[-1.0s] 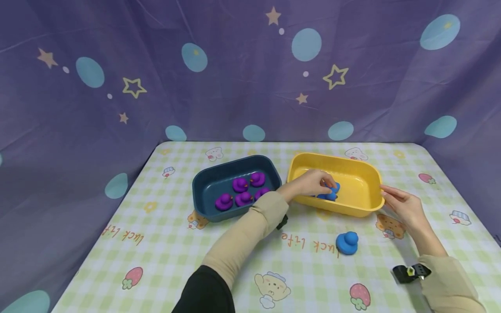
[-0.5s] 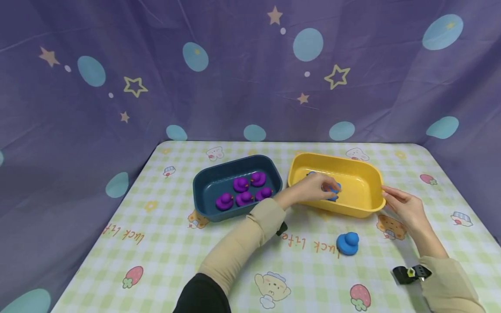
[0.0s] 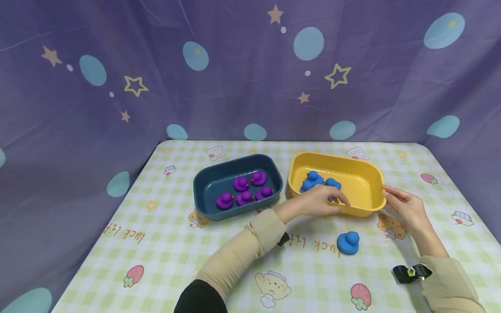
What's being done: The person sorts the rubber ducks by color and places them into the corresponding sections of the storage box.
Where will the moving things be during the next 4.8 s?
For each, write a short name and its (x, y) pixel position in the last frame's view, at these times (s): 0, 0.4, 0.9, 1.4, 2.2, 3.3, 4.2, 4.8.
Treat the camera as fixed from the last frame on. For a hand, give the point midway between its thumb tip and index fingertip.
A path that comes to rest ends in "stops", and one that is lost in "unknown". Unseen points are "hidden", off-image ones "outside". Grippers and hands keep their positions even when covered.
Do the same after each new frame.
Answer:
blue rubber duck: (348, 243) (348, 243) (348, 243) (348, 243) (349, 243) (350, 239) (357, 213) (356, 195)
left hand: (341, 208) (344, 218) (348, 228) (352, 236) (353, 242) (352, 238) (358, 210) (357, 192)

